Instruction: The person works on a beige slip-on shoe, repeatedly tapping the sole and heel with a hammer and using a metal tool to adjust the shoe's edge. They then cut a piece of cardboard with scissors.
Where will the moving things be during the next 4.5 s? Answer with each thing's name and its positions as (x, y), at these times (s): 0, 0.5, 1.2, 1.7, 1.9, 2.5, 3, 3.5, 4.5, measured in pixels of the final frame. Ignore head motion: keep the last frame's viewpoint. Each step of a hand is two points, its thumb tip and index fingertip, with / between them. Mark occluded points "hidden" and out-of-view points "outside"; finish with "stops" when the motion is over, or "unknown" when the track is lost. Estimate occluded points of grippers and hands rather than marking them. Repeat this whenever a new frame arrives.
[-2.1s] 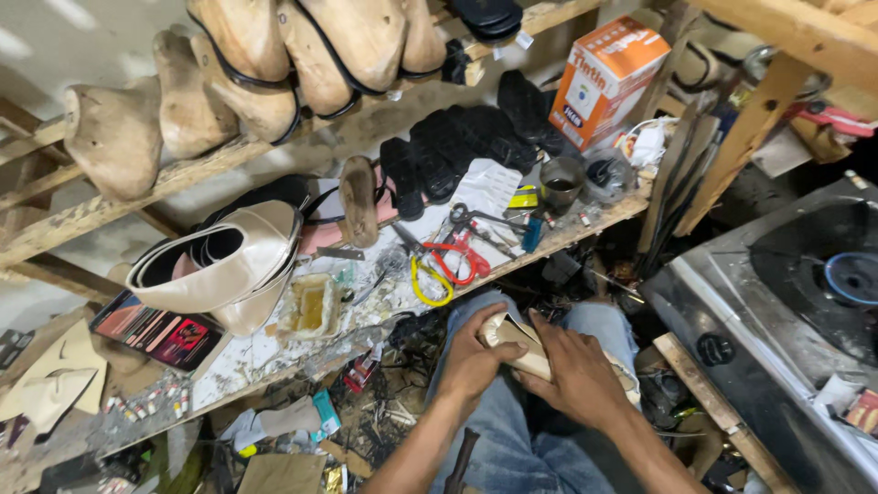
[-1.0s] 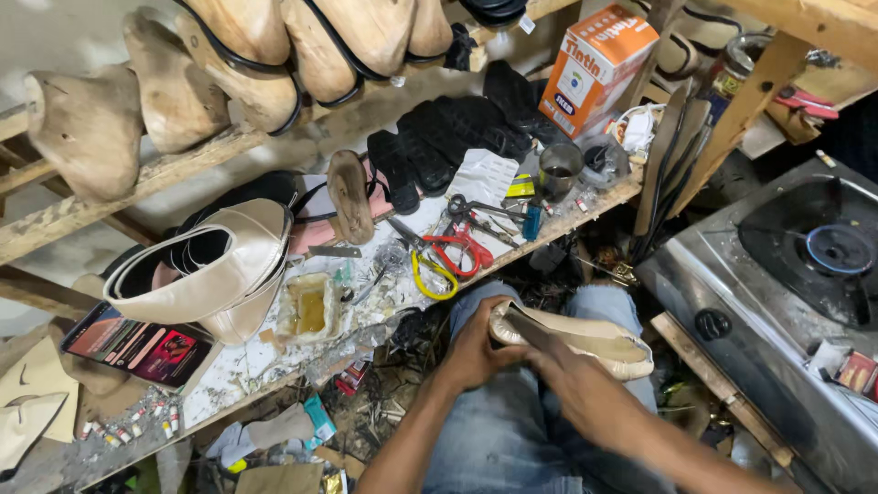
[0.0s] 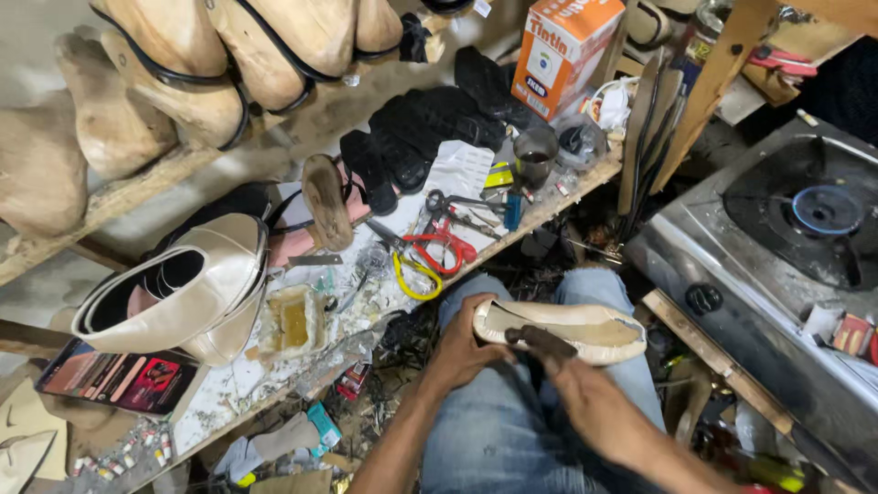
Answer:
beige slip-on shoe: (562, 331) (562, 335) (676, 299) (872, 256) (660, 272) (549, 349) (568, 374) (572, 383) (573, 386)
cobbler's hammer: (543, 346) (537, 366) hidden hidden hidden (520, 429) stops
left hand: (513, 351)/(491, 296) (516, 358)/(494, 299) (549, 368)/(545, 345) (544, 359)/(541, 337) (552, 311)/(537, 273) (494, 257)/(532, 285) (508, 262)/(532, 269) (521, 261)/(538, 276) (513, 262)/(530, 273)
right hand: (561, 347)/(561, 371) (544, 403)/(538, 395) (734, 325)/(677, 310) outside/(872, 254) (684, 345)/(730, 288) (563, 408)/(592, 340) (561, 298)/(541, 296) (559, 316)/(545, 303) (566, 323)/(554, 291)

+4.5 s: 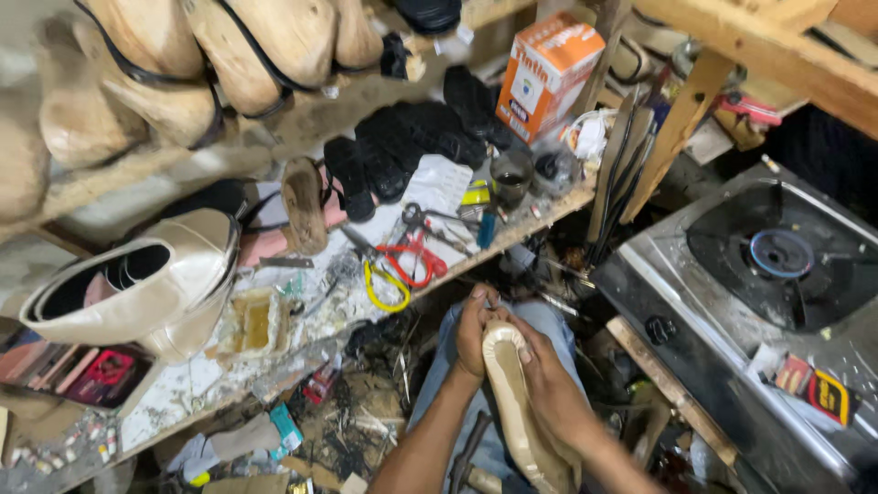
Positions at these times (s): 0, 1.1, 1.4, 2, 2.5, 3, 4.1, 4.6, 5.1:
beige slip-on shoe: (523, 409) (542, 361) (533, 360) (525, 368) (526, 364) (523, 368) (505, 382) (493, 407) (479, 365)
cobbler's hammer: (471, 460) (485, 366) (489, 348) (556, 365) (690, 377) (647, 362) (462, 481) stops
dark metal pincers: (432, 222) (432, 222) (432, 222) (432, 222) (432, 222) (432, 222) (432, 222) (432, 222) (410, 214)
left hand: (476, 282)/(492, 294) (492, 388)/(468, 333) (484, 396)/(463, 339) (489, 400)/(488, 343) (512, 393)/(508, 336) (506, 411)/(505, 341) (449, 395)/(442, 344) (487, 403)/(480, 390) (503, 398)/(524, 344)
right hand: (521, 346)/(514, 314) (502, 393)/(508, 383) (507, 376)/(520, 365) (564, 396)/(565, 403) (653, 385)/(651, 379) (645, 383)/(632, 396) (568, 399)/(572, 361) (463, 312)/(459, 286) (398, 224)/(404, 210)

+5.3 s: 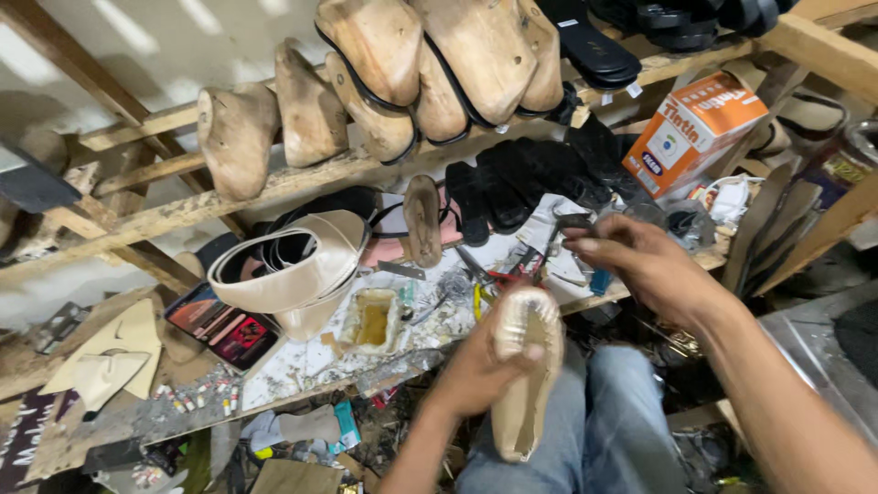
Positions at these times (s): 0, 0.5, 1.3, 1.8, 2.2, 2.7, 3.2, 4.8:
beige slip-on shoe: (525, 370) (552, 388) (511, 374) (499, 374) (471, 378) (552, 438) (580, 466) (580, 466)
dark metal pincers: (569, 231) (589, 408) (542, 368) (522, 357) (513, 238) (526, 247) (526, 247) hidden
left hand: (542, 353)/(523, 289) (556, 314)/(581, 309) (495, 307)/(510, 290) (463, 300)/(489, 296) (496, 380)/(443, 340) outside/(674, 470) (329, 454)/(347, 443) outside
right hand: (581, 242)/(584, 241) (601, 427)/(576, 422) (554, 391)/(570, 391) (533, 372)/(530, 358) (502, 250)/(513, 225) (633, 357)/(617, 343) (508, 341)/(509, 309) unknown

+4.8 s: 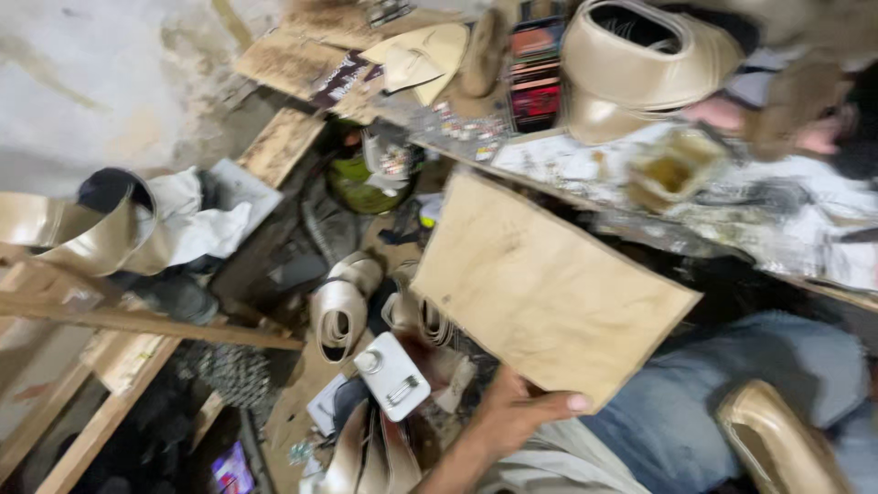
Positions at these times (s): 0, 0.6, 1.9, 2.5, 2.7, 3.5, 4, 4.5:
scissors with yellow and red handles: hidden outside outside (823, 321) outside outside outside (863, 317)
tan cardboard sheet: (549, 288) outside outside (830, 157) (862, 161) (836, 185) (859, 185) outside
left hand: (580, 400)/(570, 344) outside outside (875, 221)/(848, 201) outside/(860, 206) outside/(866, 229) outside outside

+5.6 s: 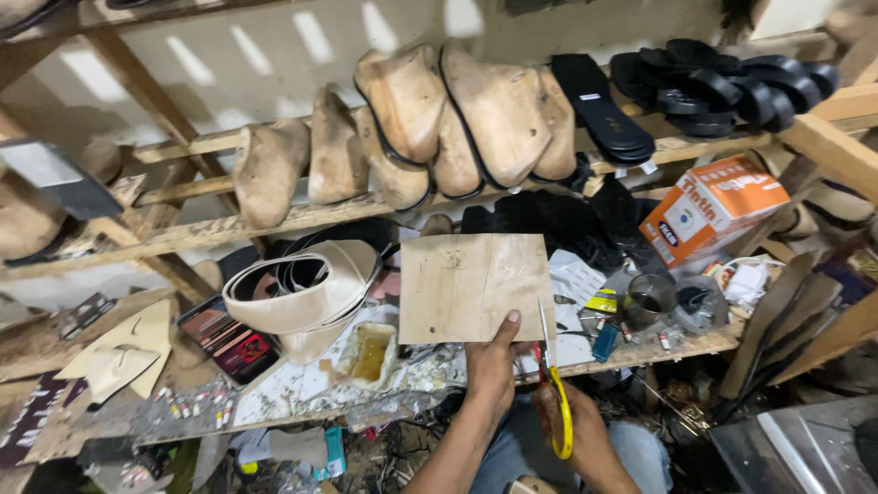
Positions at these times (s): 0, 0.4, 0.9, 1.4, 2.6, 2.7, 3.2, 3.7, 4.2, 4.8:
scissors with yellow and red handles: (551, 377) (550, 367) (549, 358) (552, 339) (599, 352) (603, 353) (634, 357) (597, 377) (565, 401) (574, 401)
tan cardboard sheet: (475, 288) (472, 304) (473, 319) (474, 319) (501, 342) (499, 341) (524, 362) (449, 312) (475, 325) (469, 322)
left hand: (518, 317)/(508, 304) (507, 327)/(506, 316) (512, 343)/(505, 330) (518, 345)/(511, 330) outside outside (467, 373)/(422, 313) (425, 338)/(425, 323) (442, 341)/(446, 332) (440, 339)/(442, 325)
right hand: (550, 385)/(534, 401) (554, 369)/(533, 398) (551, 355)/(533, 395) (550, 330)/(529, 359) (562, 375)/(557, 354) (561, 379)/(561, 349) (594, 396)/(575, 361) (582, 417)/(584, 378) (567, 432)/(554, 417) (568, 436)/(556, 411)

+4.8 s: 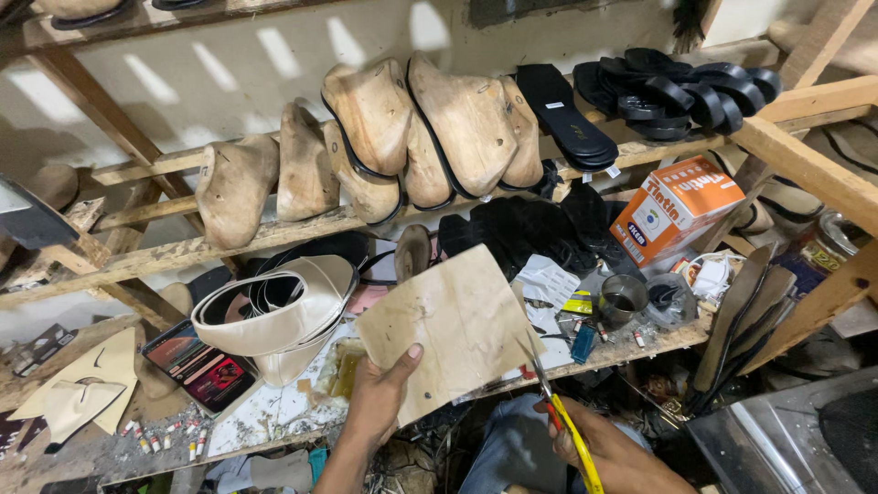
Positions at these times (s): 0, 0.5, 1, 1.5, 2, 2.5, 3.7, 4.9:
scissors with yellow and red handles: (556, 403) (552, 400) (543, 407) (536, 398) (538, 380) (542, 363) (529, 364) (545, 380)
tan cardboard sheet: (449, 332) (452, 336) (451, 355) (448, 363) (453, 367) (460, 360) (409, 303) (449, 340)
left hand: (420, 350)/(421, 336) (424, 359)/(421, 346) (419, 385)/(419, 361) (417, 389)/(421, 367) (426, 392)/(428, 377) (431, 382)/(436, 363) (397, 332)/(394, 309) (429, 359)/(426, 343)
right hand: (552, 439)/(539, 415) (559, 433)/(548, 429) (552, 418)/(538, 431) (539, 420)/(527, 437) (538, 383)/(541, 431) (532, 363)/(533, 404) (520, 371)/(516, 370) (532, 394)/(550, 426)

